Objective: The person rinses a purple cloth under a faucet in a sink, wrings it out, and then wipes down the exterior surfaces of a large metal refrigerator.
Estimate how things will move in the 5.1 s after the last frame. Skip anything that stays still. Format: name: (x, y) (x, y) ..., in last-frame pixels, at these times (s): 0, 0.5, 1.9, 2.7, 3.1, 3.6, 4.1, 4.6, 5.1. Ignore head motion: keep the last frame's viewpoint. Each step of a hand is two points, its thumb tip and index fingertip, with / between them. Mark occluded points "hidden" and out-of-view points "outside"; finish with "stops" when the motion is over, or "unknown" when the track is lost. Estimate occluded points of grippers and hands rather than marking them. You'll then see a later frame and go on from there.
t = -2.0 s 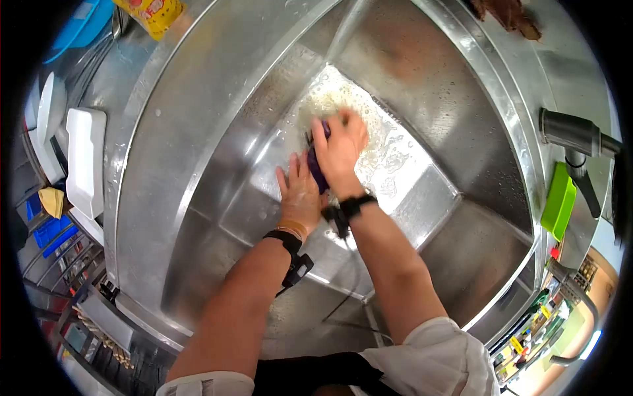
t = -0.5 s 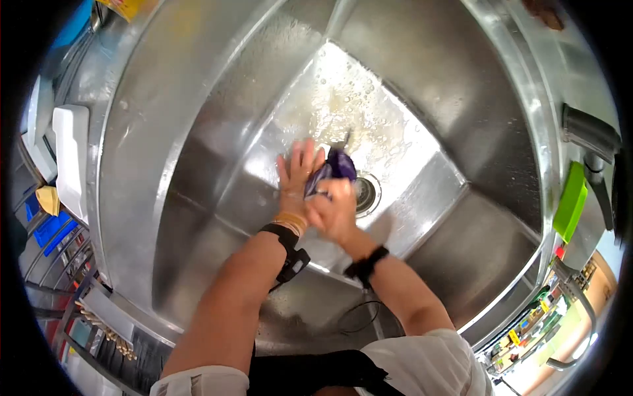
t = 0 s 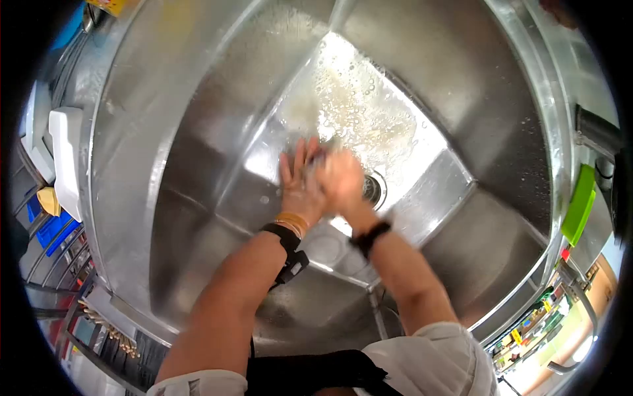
purple cloth: (318, 158) (325, 172) (331, 155) (336, 150) (333, 162) (351, 189) outside outside hidden
left hand: (329, 181)/(322, 147) (325, 193)/(315, 161) (331, 187)/(319, 156) (334, 187)/(327, 150) (334, 182)/(328, 150) (325, 194)/(341, 154) outside outside unknown
right hand: (313, 176)/(319, 169) (322, 139)/(325, 138) (327, 101)/(333, 98) (315, 175)/(317, 167) (318, 176)/(324, 171) (356, 173)/(366, 165) outside/(511, 384) outside unknown

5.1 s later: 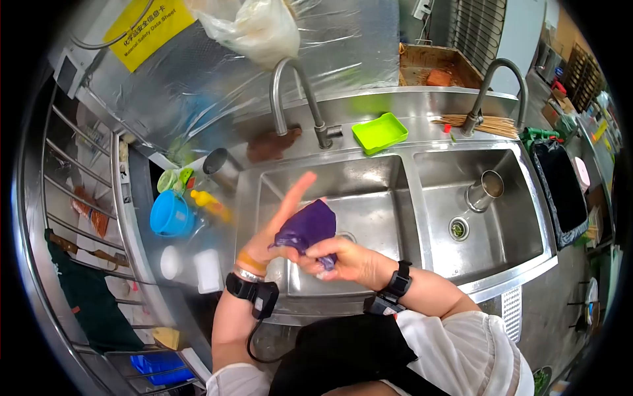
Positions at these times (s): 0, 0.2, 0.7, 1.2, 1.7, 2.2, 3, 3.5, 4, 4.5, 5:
purple cloth: (308, 226) (298, 221) (293, 219) (275, 214) (264, 249) (294, 236) (284, 211) (291, 260) (275, 271) (283, 243) (318, 192)
left hand: (302, 250)/(317, 198) (310, 240)/(301, 221) (291, 204)/(285, 206) (271, 217)/(262, 196) (269, 261)/(277, 244) (293, 204)/(295, 215) (273, 213)/(272, 200) (287, 254)/(289, 250) (269, 273)/(270, 270) (269, 236)/(273, 235) (305, 193)/(307, 184)
right hand: (309, 251)/(303, 255) (300, 253)/(297, 249) (291, 239)/(299, 233) (279, 234)/(279, 227) (281, 282)/(269, 272) (280, 253)/(287, 256) (284, 202)/(289, 204) (337, 138)/(330, 129) (334, 167)/(331, 165) (335, 201)/(330, 200) (351, 211)/(346, 204)

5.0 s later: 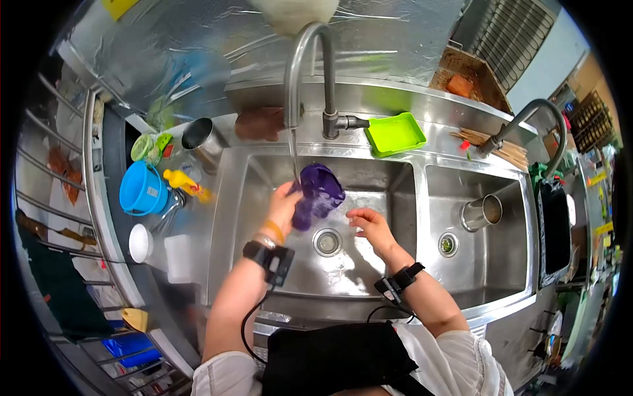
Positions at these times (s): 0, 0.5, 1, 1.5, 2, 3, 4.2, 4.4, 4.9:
purple cloth: (318, 194) (284, 194) (307, 172) (286, 217) (306, 212) hidden (302, 211) (290, 210) (298, 209)
left hand: (302, 193)/(304, 182) (269, 196)/(275, 194) (294, 170)/(301, 173) (291, 212)/(306, 218) (300, 207)/(308, 198) (294, 211)/(307, 210) (288, 183)/(302, 184) (257, 187)/(269, 190) (273, 205)/(269, 204)
right hand: (352, 222)/(347, 213) (292, 201)/(295, 186) (301, 192)/(314, 169) (295, 227)/(300, 221) (309, 193)/(316, 184) (291, 226)/(293, 221) (308, 222)/(302, 200) (317, 220)/(317, 209) (285, 187)/(284, 183)

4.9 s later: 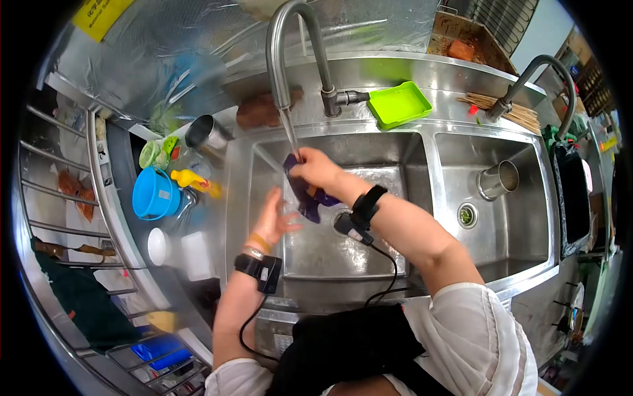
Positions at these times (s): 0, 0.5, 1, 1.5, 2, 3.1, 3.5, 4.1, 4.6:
purple cloth: (306, 191) (325, 184) (320, 202) (312, 191) (323, 219) (308, 220) (302, 220) (305, 197) (311, 193)
left hand: (280, 189)/(278, 189) (304, 169)/(302, 161) (313, 204)/(317, 183) (298, 177)/(287, 163) (313, 258)/(333, 243) (284, 263)/(279, 265) (302, 217)/(304, 212) (290, 189)/(285, 189) (296, 170)/(297, 164)
right hand: (290, 170)/(289, 166) (338, 200)/(338, 194) (327, 204)/(335, 181) (320, 191)/(313, 195) (314, 221)/(310, 215) (271, 253)/(268, 248) (306, 201)/(295, 194) (313, 184)/(313, 179) (315, 191)/(309, 174)

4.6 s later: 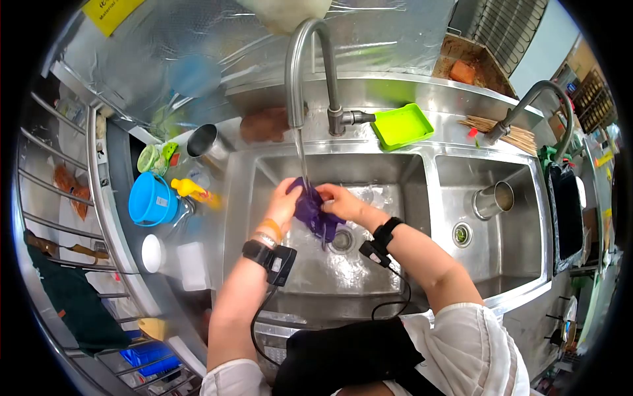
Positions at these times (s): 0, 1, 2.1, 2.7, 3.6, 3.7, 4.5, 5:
purple cloth: (314, 211) (302, 224) (322, 207) (312, 233) (310, 229) (321, 230) (316, 224) (317, 212)
left hand: (299, 187)/(301, 182) (293, 218)/(289, 209) (305, 210)/(301, 198) (301, 209)/(322, 214) (300, 214)/(314, 213) (309, 217)/(321, 216) (307, 202)/(321, 202) (314, 209)/(307, 198)
right hand: (318, 209)/(312, 192) (291, 206)/(287, 195) (349, 186)/(343, 194) (304, 238)/(310, 235) (309, 223)/(309, 222) (317, 205)/(319, 210) (319, 192)/(320, 199) (319, 221)/(324, 189)

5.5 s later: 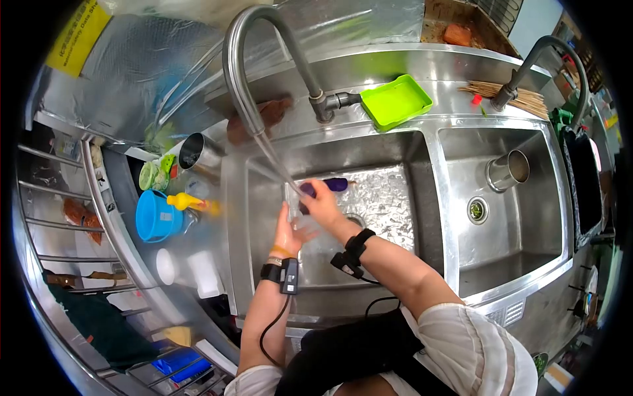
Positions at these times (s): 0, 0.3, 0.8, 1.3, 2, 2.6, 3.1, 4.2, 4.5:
purple cloth: (321, 188) (303, 224) (322, 247) (320, 240) (324, 238) (316, 185) (314, 207) (321, 230) (322, 244)
left hand: (285, 202)/(300, 207) (291, 221)/(308, 216) (311, 222)/(325, 221) (309, 218)/(323, 214) (309, 217)/(318, 220) (303, 190)/(317, 190) (318, 198)/(313, 188) (321, 243)/(310, 221) (319, 275)/(312, 245)
right hand: (301, 195)/(302, 186) (290, 255)/(294, 247) (316, 214)/(320, 218) (314, 205)/(318, 205) (318, 202)/(324, 205) (318, 220)/(309, 208) (334, 216)/(323, 199) (328, 232)/(311, 239) (321, 252)/(320, 250)

